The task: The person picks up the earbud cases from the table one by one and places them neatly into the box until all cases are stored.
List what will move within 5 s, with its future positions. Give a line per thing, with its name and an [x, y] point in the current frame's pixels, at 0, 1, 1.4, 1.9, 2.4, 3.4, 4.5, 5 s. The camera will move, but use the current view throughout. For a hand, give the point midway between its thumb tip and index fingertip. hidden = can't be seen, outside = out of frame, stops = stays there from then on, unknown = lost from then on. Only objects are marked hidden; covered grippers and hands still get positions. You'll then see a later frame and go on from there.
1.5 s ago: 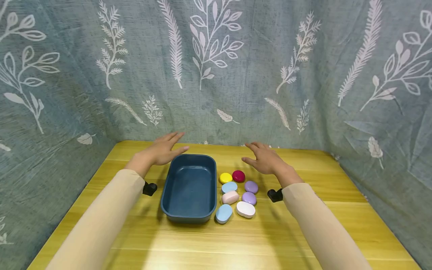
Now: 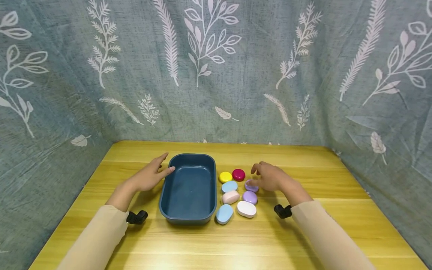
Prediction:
round purple earbud case: [252, 186] [251, 185] [251, 185] [251, 182] [247, 178] [237, 171] [226, 173] [220, 177]
right hand: [253, 177] [252, 182] [252, 182] [251, 180] [248, 176] [238, 170] [228, 172] [221, 175]

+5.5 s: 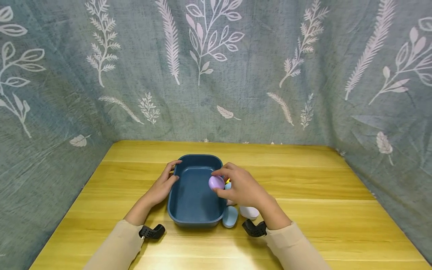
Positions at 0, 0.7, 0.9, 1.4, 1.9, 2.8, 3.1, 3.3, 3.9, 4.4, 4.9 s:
round purple earbud case: [217, 183] [212, 189] [212, 191] [210, 195] [209, 200] [209, 205] [209, 208] stops
right hand: [219, 181] [215, 189] [214, 190] [212, 194] [210, 199] [210, 203] [211, 204] [211, 205] [211, 203] [213, 197] [221, 183]

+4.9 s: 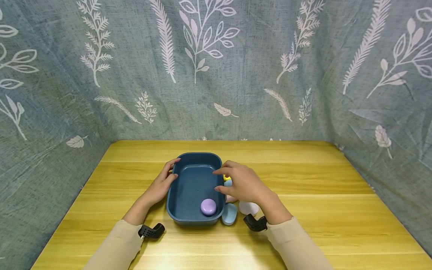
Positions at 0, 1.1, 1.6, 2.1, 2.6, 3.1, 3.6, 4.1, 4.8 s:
right hand: [219, 181] [233, 179] [236, 187] [234, 193] [234, 195] [233, 196] [234, 196] [234, 193] [234, 189]

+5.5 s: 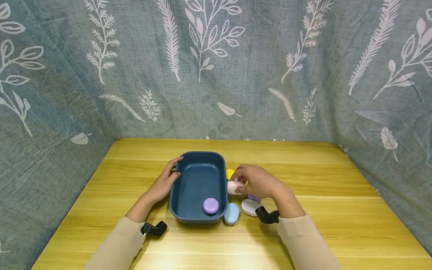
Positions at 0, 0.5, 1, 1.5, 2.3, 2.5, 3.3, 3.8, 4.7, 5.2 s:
pale pink oval earbud case: [236, 187] [236, 186] [237, 183] [235, 179] [233, 176] [232, 174] [225, 175] [221, 178] [217, 180] [215, 182]
right hand: [238, 185] [239, 182] [239, 180] [238, 177] [236, 173] [234, 173] [227, 174] [224, 176] [219, 179] [217, 181]

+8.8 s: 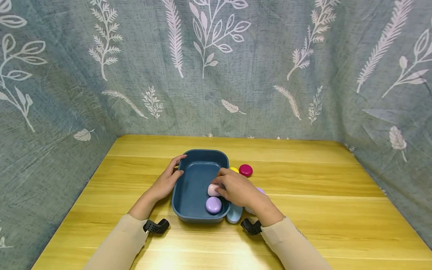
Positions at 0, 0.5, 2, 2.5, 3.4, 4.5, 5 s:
right hand: [219, 187] [218, 186] [218, 184] [218, 183] [218, 183] [224, 174] [230, 169]

